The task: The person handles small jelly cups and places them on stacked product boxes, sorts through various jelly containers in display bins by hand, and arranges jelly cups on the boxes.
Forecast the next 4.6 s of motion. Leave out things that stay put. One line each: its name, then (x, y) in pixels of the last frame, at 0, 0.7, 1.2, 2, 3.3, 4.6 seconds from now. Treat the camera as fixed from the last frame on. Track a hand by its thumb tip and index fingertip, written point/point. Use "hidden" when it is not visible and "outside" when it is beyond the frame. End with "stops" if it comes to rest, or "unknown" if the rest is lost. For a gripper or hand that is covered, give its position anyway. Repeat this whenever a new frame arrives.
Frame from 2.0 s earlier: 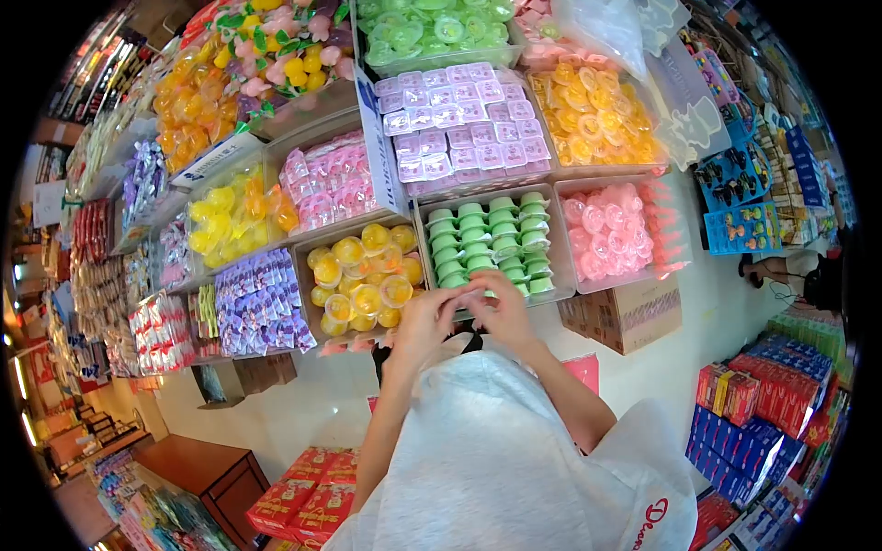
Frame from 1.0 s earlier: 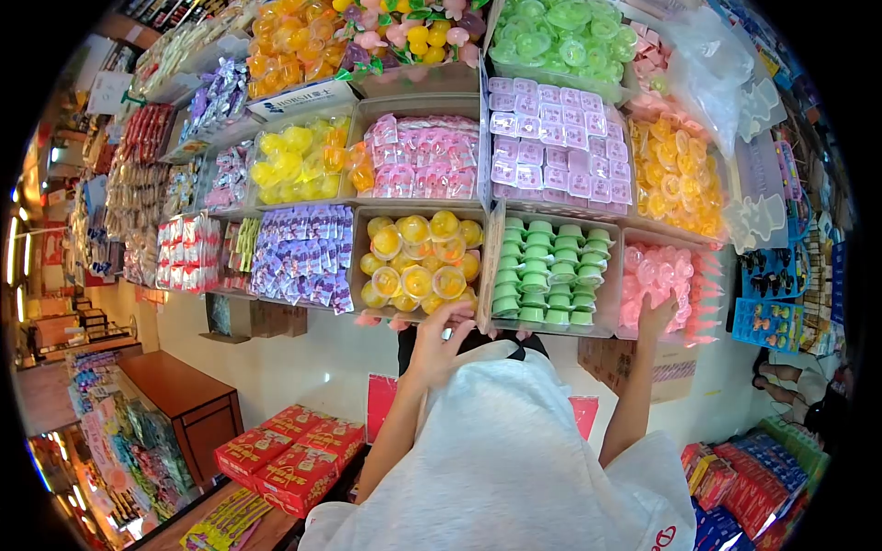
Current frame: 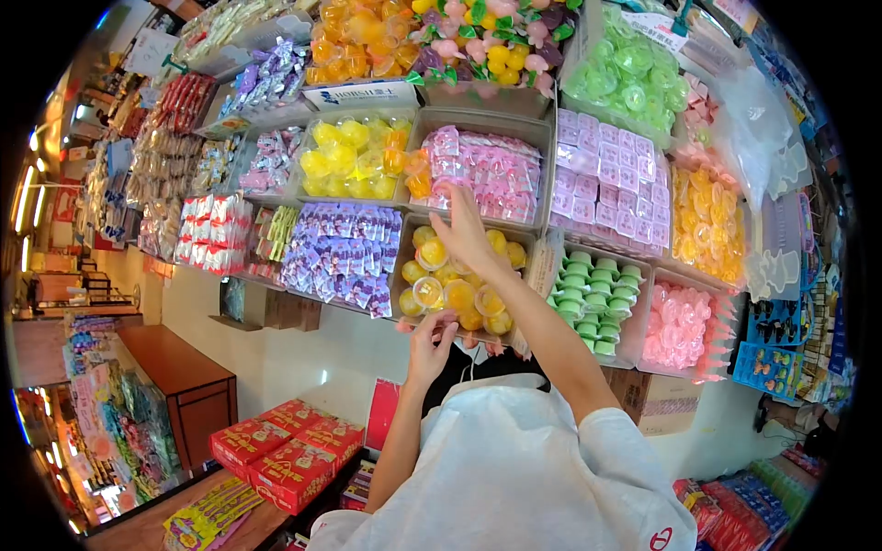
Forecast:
orange jelly cup: (419, 182) (413, 165) (408, 165) (411, 162) (411, 162) (409, 150)
orange jelly cup: (415, 163) (415, 163) (402, 146) (371, 103) hidden hidden
left hand: (454, 324)/(451, 311) (390, 239)/(389, 226) (400, 172)/(395, 139) (369, 101)/(352, 85) (348, 77)/(343, 55) (410, 160)/(402, 138)
right hand: (434, 213)/(444, 182) (410, 182)/(422, 150) (403, 178)/(414, 153) (404, 175)/(419, 149) (404, 176)/(418, 151) (412, 170)/(419, 142)

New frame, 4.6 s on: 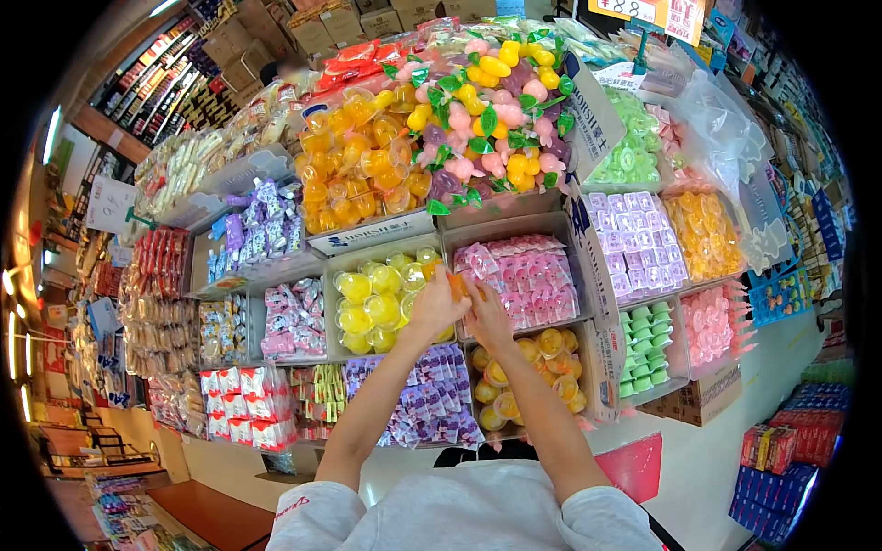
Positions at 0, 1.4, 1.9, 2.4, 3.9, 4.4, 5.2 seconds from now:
orange jelly cup: (455, 285) (314, 169) hidden hidden hidden hidden hidden
orange jelly cup: (431, 270) (431, 270) (425, 267) (418, 264) (398, 161) hidden hidden
left hand: (465, 297)/(445, 276) (333, 190)/(304, 169) (352, 238)/(330, 215) (423, 277)/(410, 260) (394, 281)/(379, 257) (457, 418)/(449, 400) (503, 431)/(496, 416)
right hand: (467, 305)/(467, 276) (319, 170)/(314, 157) (412, 261)/(407, 239) (426, 279)/(421, 255) (385, 175)/(392, 127) (489, 421)/(487, 413) (548, 427)/(545, 414)

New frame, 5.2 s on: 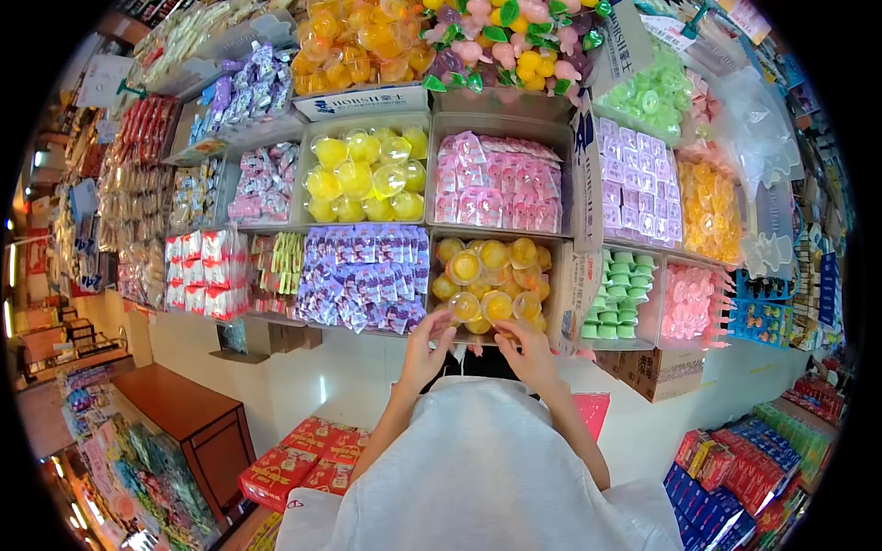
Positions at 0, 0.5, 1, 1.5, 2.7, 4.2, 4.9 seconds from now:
left hand: (452, 330)/(448, 312) (498, 355)/(490, 339) (545, 358)/(540, 345) (574, 360)/(574, 348) (573, 359)/(574, 347) (566, 358)/(567, 348) (560, 368)/(560, 359)
right hand: (500, 337)/(500, 322) (519, 362)/(514, 340) (558, 376)/(549, 355) (581, 381)/(576, 358) (579, 373)/(571, 356) (571, 366)/(569, 353) (564, 368)/(564, 364)

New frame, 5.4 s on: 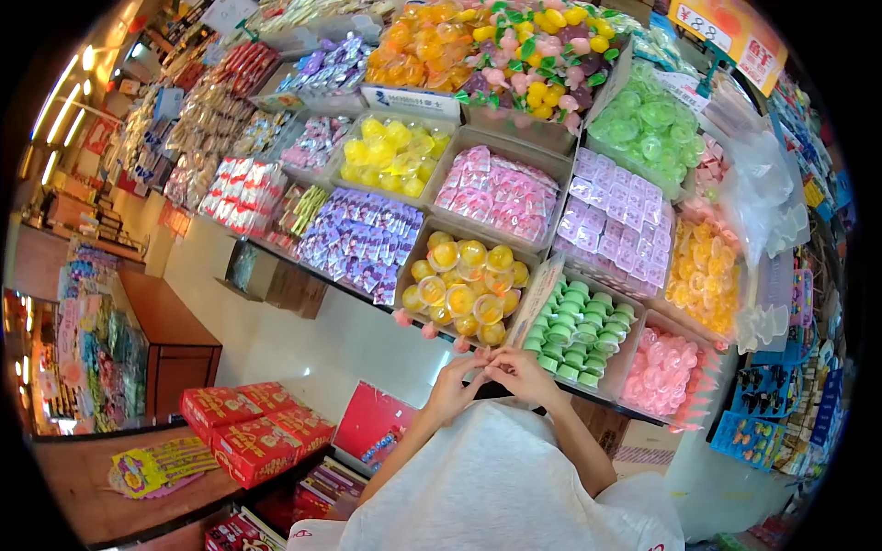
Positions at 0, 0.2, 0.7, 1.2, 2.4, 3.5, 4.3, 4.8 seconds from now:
left hand: (484, 376)/(486, 361) (473, 387)/(474, 374) (475, 425)/(474, 412) (473, 472)/(469, 461) (363, 531)/(355, 525) outside outside outside
right hand: (487, 372)/(489, 371) (476, 386)/(477, 384) (475, 427)/(474, 422) (471, 473)/(473, 468) (362, 505)/(359, 514) outside outside outside

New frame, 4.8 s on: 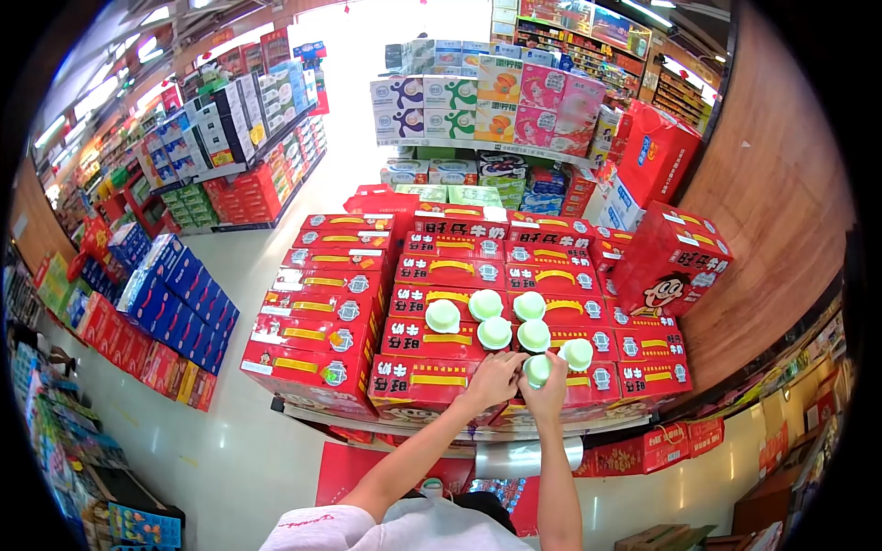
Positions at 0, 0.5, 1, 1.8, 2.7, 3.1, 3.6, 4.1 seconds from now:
pale green jelly cup: (537, 369) (542, 373) (544, 373) (553, 373) (555, 384) (551, 489) (549, 504) (524, 539)
left hand: (517, 379)/(529, 356) (525, 389)/(531, 361) (526, 385)/(534, 358) (532, 392)/(534, 365) (535, 405)/(537, 370) (548, 507)/(553, 471) (553, 519)/(549, 492) (476, 524)/(456, 500)
right hand: (525, 375)/(549, 353) (530, 375)/(552, 358) (535, 373)/(554, 359) (547, 372)/(560, 361) (546, 388)/(565, 371) (538, 497)/(569, 465) (535, 516)/(565, 486) outside/(535, 519)

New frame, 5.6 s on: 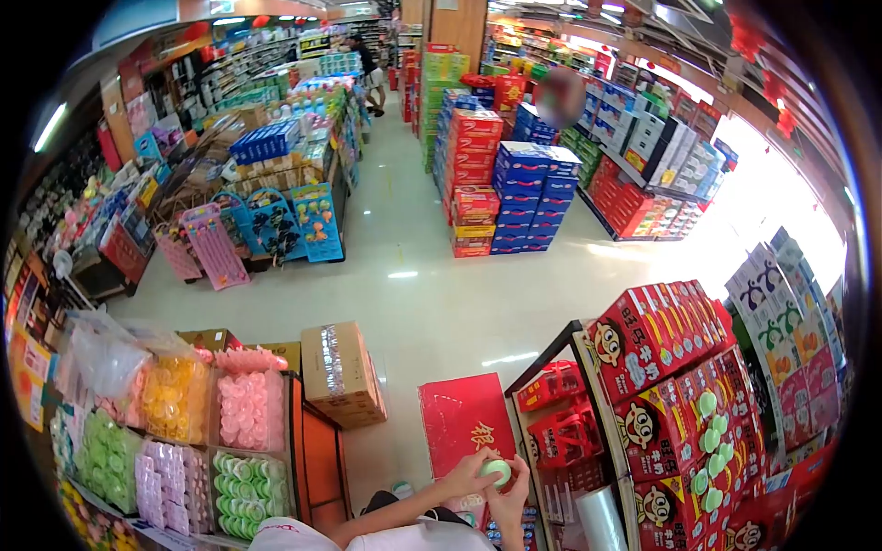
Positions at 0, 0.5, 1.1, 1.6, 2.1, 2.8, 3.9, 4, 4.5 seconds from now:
pale green jelly cup: (496, 474) (432, 462) (387, 494) (373, 490) (303, 467) (250, 507) (254, 510) stops
left hand: (500, 474)/(497, 460) (434, 461)/(427, 449) (379, 500)/(374, 490) (360, 494)/(351, 481) (295, 469)/(295, 458) (255, 514)/(245, 509) (258, 520)/(254, 515) stops
right hand: (485, 480)/(515, 457) (430, 476)/(443, 445) (396, 501)/(393, 475) (381, 498)/(374, 484) (313, 483)/(306, 474) (260, 507)/(249, 497) (262, 508)/(254, 504) (262, 507)/(254, 504) (272, 509)/(261, 504)

